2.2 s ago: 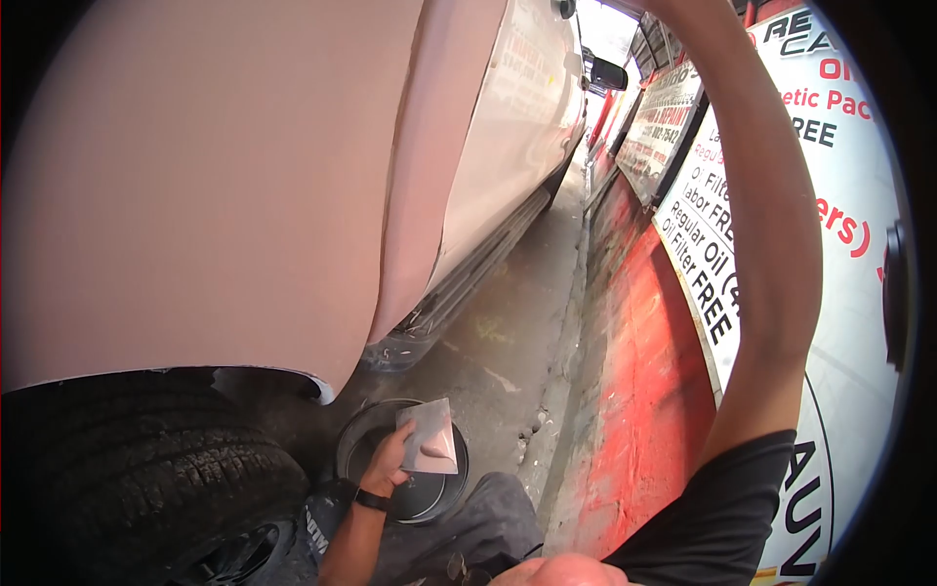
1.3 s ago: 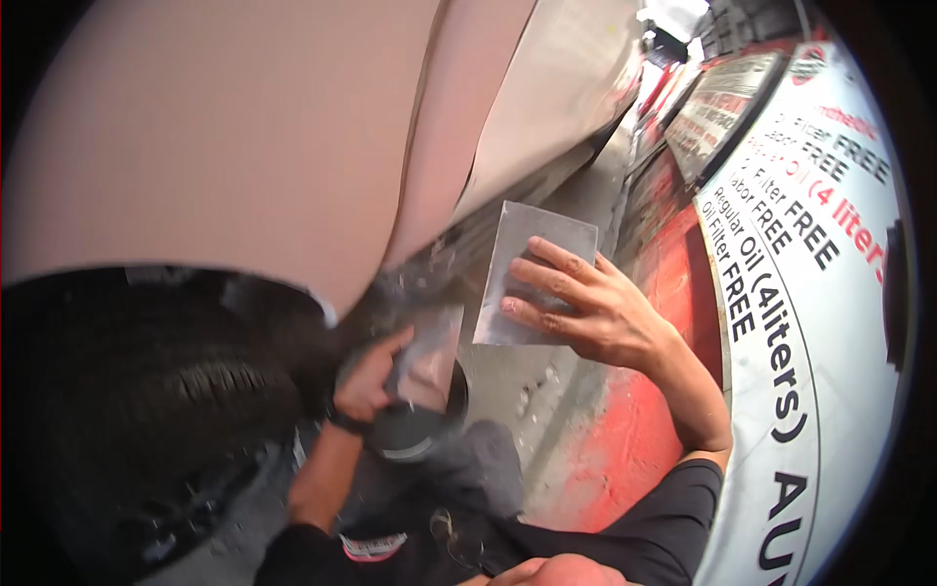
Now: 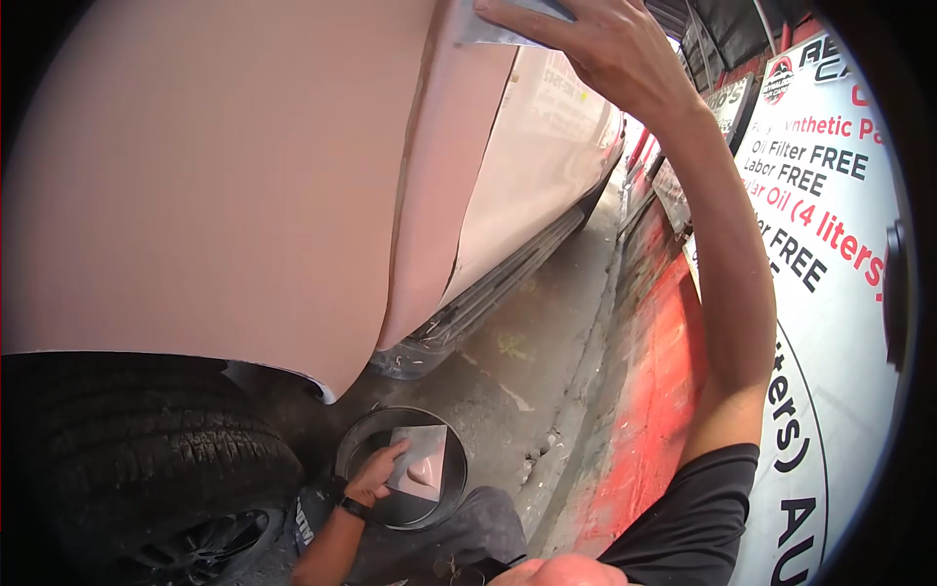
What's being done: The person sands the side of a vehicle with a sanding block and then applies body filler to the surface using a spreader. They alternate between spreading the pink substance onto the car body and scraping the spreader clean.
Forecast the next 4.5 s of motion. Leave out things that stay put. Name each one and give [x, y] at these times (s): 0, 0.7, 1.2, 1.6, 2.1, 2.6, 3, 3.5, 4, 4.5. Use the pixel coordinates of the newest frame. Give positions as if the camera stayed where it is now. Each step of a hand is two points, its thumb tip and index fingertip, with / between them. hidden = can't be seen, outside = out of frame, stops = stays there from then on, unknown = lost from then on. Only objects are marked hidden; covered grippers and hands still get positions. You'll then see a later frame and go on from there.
metal spreader plate with pink filler: [417, 460] [418, 459] [418, 459] [419, 459] [418, 459] [420, 460] [419, 459] [418, 459] [423, 433] [412, 436]
flat metal spreader: [505, 22] [515, 55] [539, 66] [501, 90] [525, 108] [494, 122] [503, 129] [510, 120] [491, 399] [467, 420]
left hand: [404, 441]/[420, 447] [404, 441]/[420, 447] [404, 440]/[420, 446] [405, 439]/[422, 447] [405, 440]/[421, 446] [405, 442]/[419, 449] [407, 442]/[422, 448] [404, 441]/[421, 446] [401, 401]/[426, 405] [408, 396]/[429, 406]
right hand: [572, 22]/[492, 9] [546, 80]/[475, 60] [556, 108]/[496, 89] [514, 131]/[449, 121] [535, 158]/[480, 141] [516, 168]/[457, 158] [517, 177]/[457, 166] [533, 164]/[474, 152] [521, 429]/[472, 434] [496, 450]/[452, 453]

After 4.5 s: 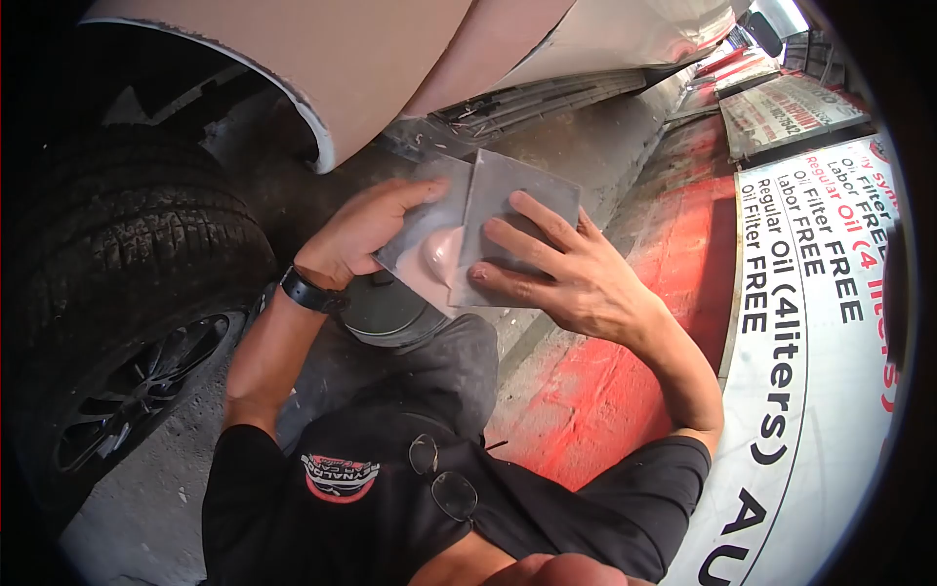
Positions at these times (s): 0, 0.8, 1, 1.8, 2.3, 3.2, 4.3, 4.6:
metal spreader plate with pink filler: [429, 234] [414, 262] [414, 261] [415, 261] [417, 261] [417, 262] [424, 217] [455, 235]
flat metal spreader: [515, 231] outside outside outside [626, 8] [589, 5] [483, 250] [527, 245]
left hand: [440, 176]/[463, 198] [404, 231]/[417, 243] [404, 231]/[419, 243] [404, 231]/[417, 242] [408, 230]/[423, 242] [406, 233]/[417, 243] [398, 201]/[418, 195] [444, 217]/[450, 238]
right hand: [537, 285]/[484, 273] [664, 18]/outside [651, 13]/outside [598, 36]/outside [610, 68]/[577, 22] [571, 62]/[537, 25] [495, 302]/[479, 249] [527, 273]/[512, 237]

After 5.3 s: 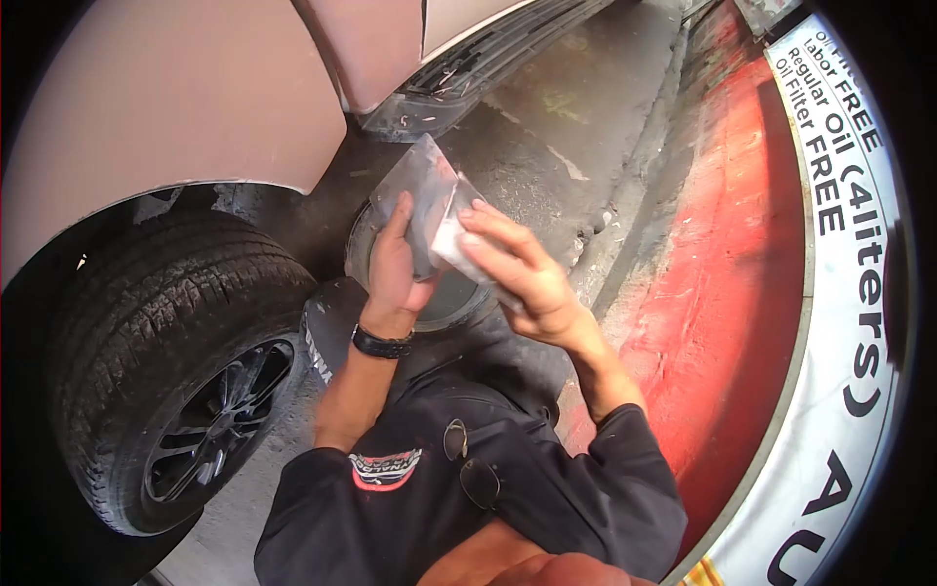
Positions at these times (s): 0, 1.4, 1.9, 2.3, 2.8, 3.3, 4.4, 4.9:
metal spreader plate with pink filler: [417, 202] [337, 316] [337, 315] [337, 313] [338, 312] [339, 311] hidden hidden
flat metal spreader: [471, 242] [408, 59] [406, 40] [420, 23] [403, 19] [388, 49] hidden outside
left hand: [402, 192]/[436, 175] [315, 293]/[335, 292] [315, 292]/[336, 291] [315, 292]/[337, 290] [318, 292]/[337, 288] [315, 289]/[335, 281] unknown
right hand: [494, 281]/[460, 248] [377, 99]/[416, 34] [371, 82]/[422, 11] [380, 71]/[441, 5] [374, 70]/outside [374, 104]/[409, 19] unknown

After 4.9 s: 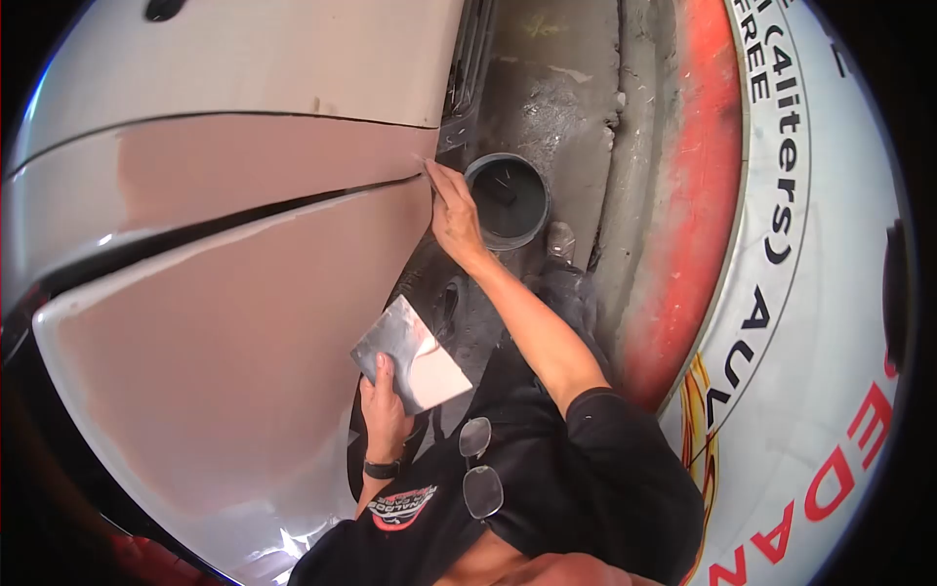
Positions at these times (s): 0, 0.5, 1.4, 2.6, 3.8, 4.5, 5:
metal spreader plate with pink filler: [410, 356] [410, 346] [414, 336] [404, 289] [204, 437] [184, 480] [274, 416]
flat metal spreader: [426, 170] [419, 164] [422, 149] [529, 218] [427, 479] outside [378, 509]
left hand: [376, 352]/[397, 344] [381, 345]/[395, 335] [389, 331]/[403, 324] [367, 288]/[393, 266] [156, 429]/[211, 416] [146, 475]/[149, 433] [187, 383]/[266, 368]
right hand: [444, 194]/[431, 164] [420, 193]/[409, 154] [427, 178]/[419, 140] [555, 255]/[542, 201] [463, 487]/[401, 487] [461, 561]/[347, 576] [462, 529]/[359, 530]

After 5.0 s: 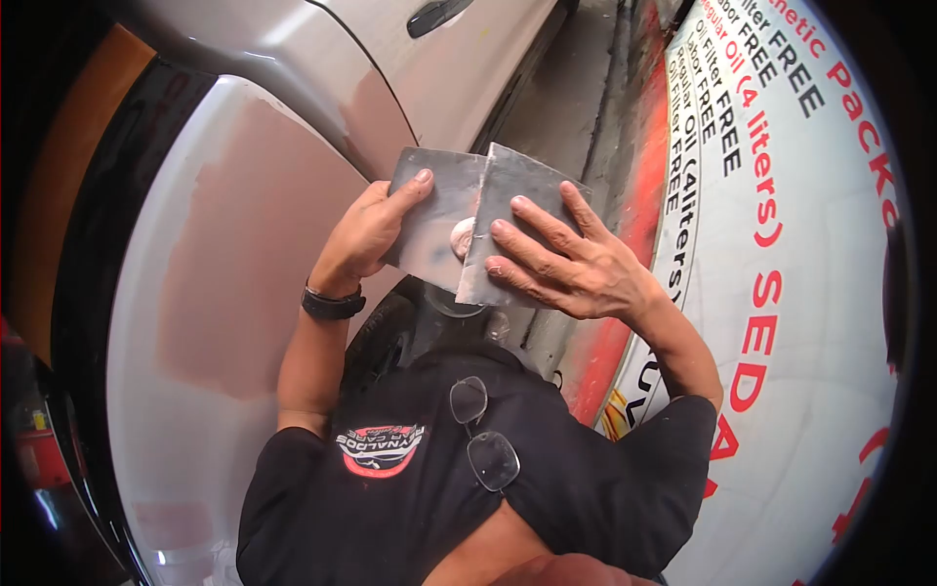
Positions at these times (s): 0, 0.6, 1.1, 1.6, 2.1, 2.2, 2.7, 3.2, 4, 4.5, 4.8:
metal spreader plate with pink filler: [436, 220] [108, 270] [80, 292] [69, 268] hidden hidden hidden hidden hidden hidden hidden
flat metal spreader: [520, 227] [505, 224] [455, 225] [449, 217] [448, 220] [452, 229] [450, 219] [446, 213] [439, 201] [434, 183] [428, 181]
left hand: [426, 170]/[446, 196] [142, 310]/[69, 262] [72, 262]/[82, 267] [74, 265]/[70, 261] [109, 245]/[124, 221] [113, 237]/[128, 214] [130, 211]/[142, 196] [130, 217]/[138, 205] [94, 256]/[93, 252] [88, 266]/[84, 267] [88, 267]/[81, 272]
right hand: [532, 281]/[495, 256] [514, 229]/[507, 217] [457, 225]/[452, 224] [449, 216]/[445, 211] [448, 219]/[445, 213] [453, 229]/[450, 228] [451, 218]/[447, 213] [444, 216]/[441, 208] [436, 198]/[437, 191] [424, 187]/[435, 183] [418, 187]/[432, 181]

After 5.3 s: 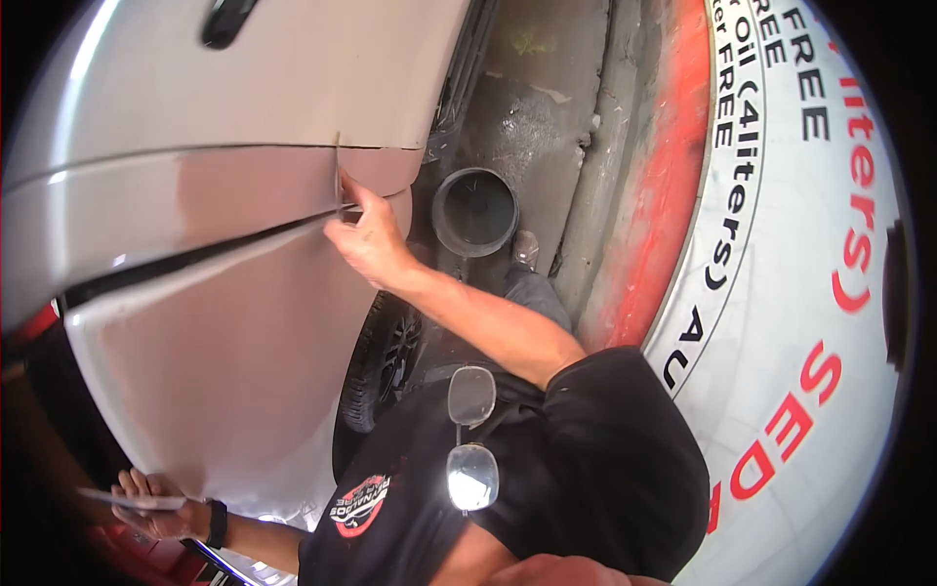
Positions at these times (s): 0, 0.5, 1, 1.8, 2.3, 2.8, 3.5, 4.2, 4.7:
metal spreader plate with pink filler: [135, 501] [275, 389] [272, 434] [127, 523] hidden hidden hidden hidden [335, 299]
flat metal spreader: [340, 176] [333, 462] [356, 448] [458, 191] [439, 168] [424, 165] [418, 164] [406, 168] [396, 231]
left hand: [115, 508]/[130, 507] [257, 399]/[282, 381] [256, 447]/[292, 429] [118, 537]/[107, 502] [135, 524]/[122, 521] [130, 485]/[121, 474] [128, 473]/[122, 464] [126, 497]/[120, 488] [316, 314]/[323, 316]
right hand: [331, 219]/[337, 165] [379, 451]/[290, 473] [386, 457]/[335, 454] [460, 191]/[455, 182] [439, 166]/[436, 160] [423, 178]/[425, 160] [417, 179]/[419, 165] [400, 188]/[409, 167] [428, 260]/[403, 227]

